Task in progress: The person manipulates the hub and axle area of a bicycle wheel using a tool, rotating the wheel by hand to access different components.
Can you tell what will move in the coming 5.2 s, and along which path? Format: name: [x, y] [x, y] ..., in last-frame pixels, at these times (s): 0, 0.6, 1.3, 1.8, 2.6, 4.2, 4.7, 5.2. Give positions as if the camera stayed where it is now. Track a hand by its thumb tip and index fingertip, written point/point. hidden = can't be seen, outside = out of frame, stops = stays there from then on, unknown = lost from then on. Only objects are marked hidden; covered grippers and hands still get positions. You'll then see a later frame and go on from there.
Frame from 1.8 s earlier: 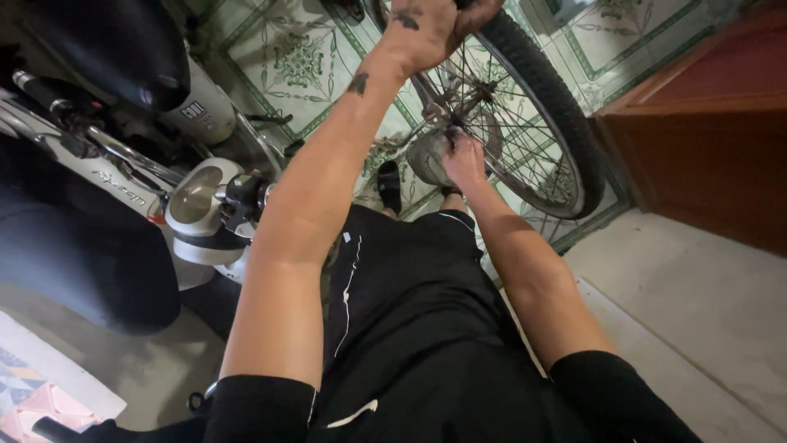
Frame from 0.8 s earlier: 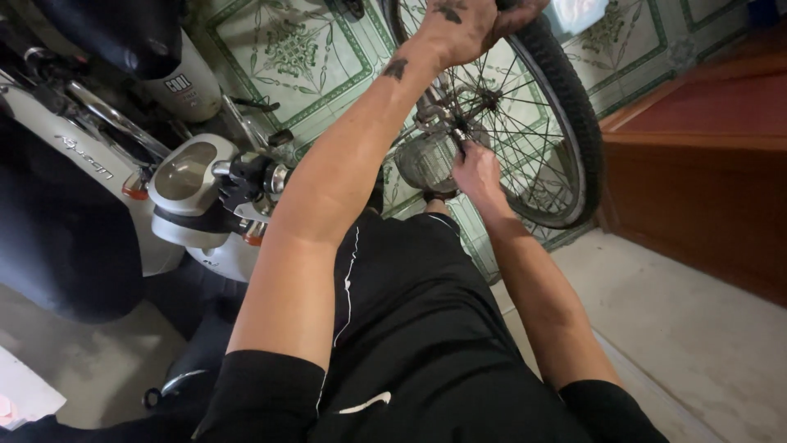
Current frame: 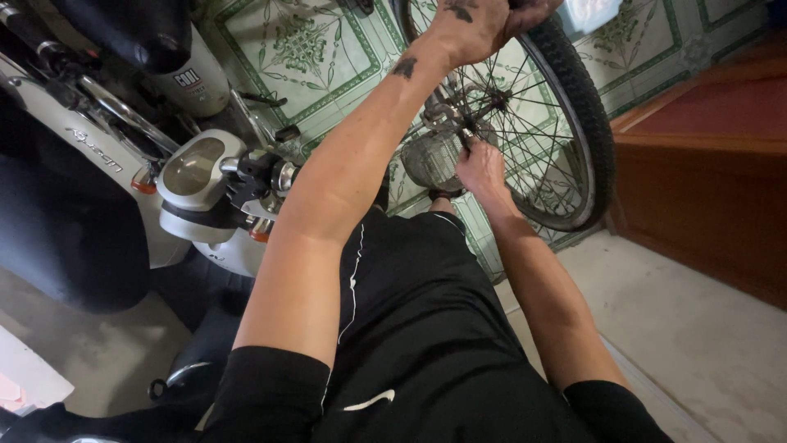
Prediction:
left hand: outside/[547, 12] [505, 20]/[525, 7] [497, 18]/[492, 30] outside/[517, 28] outside/[523, 28] outside/[525, 28] [536, 5]/[522, 26] [533, 17]/[531, 19]
right hand: [465, 151]/[468, 146] [449, 140]/[454, 146] [463, 158]/[467, 155] [467, 151]/[470, 146] [464, 152]/[468, 147] [473, 149]/[476, 144] stops

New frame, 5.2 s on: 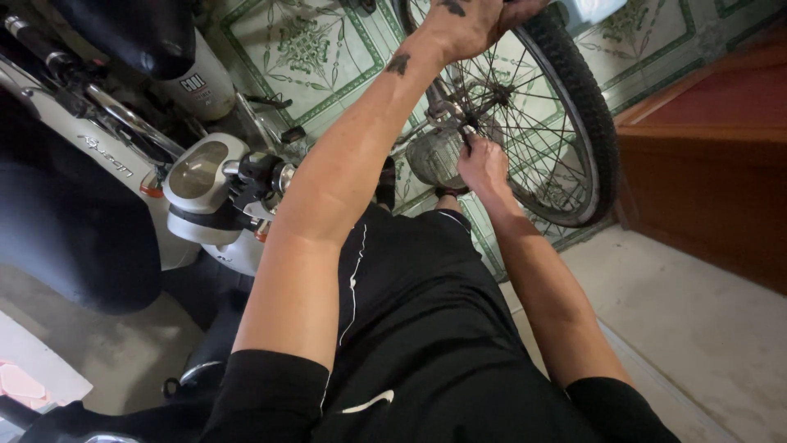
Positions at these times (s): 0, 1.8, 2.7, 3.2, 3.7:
left hand: [519, 7]/[518, 8] [521, 1]/[524, 0] [503, 22]/[513, 18] unknown
right hand: [465, 147]/[467, 139] [461, 149]/[467, 145] [448, 143]/[453, 147] [451, 148]/[455, 144] [458, 151]/[461, 145]

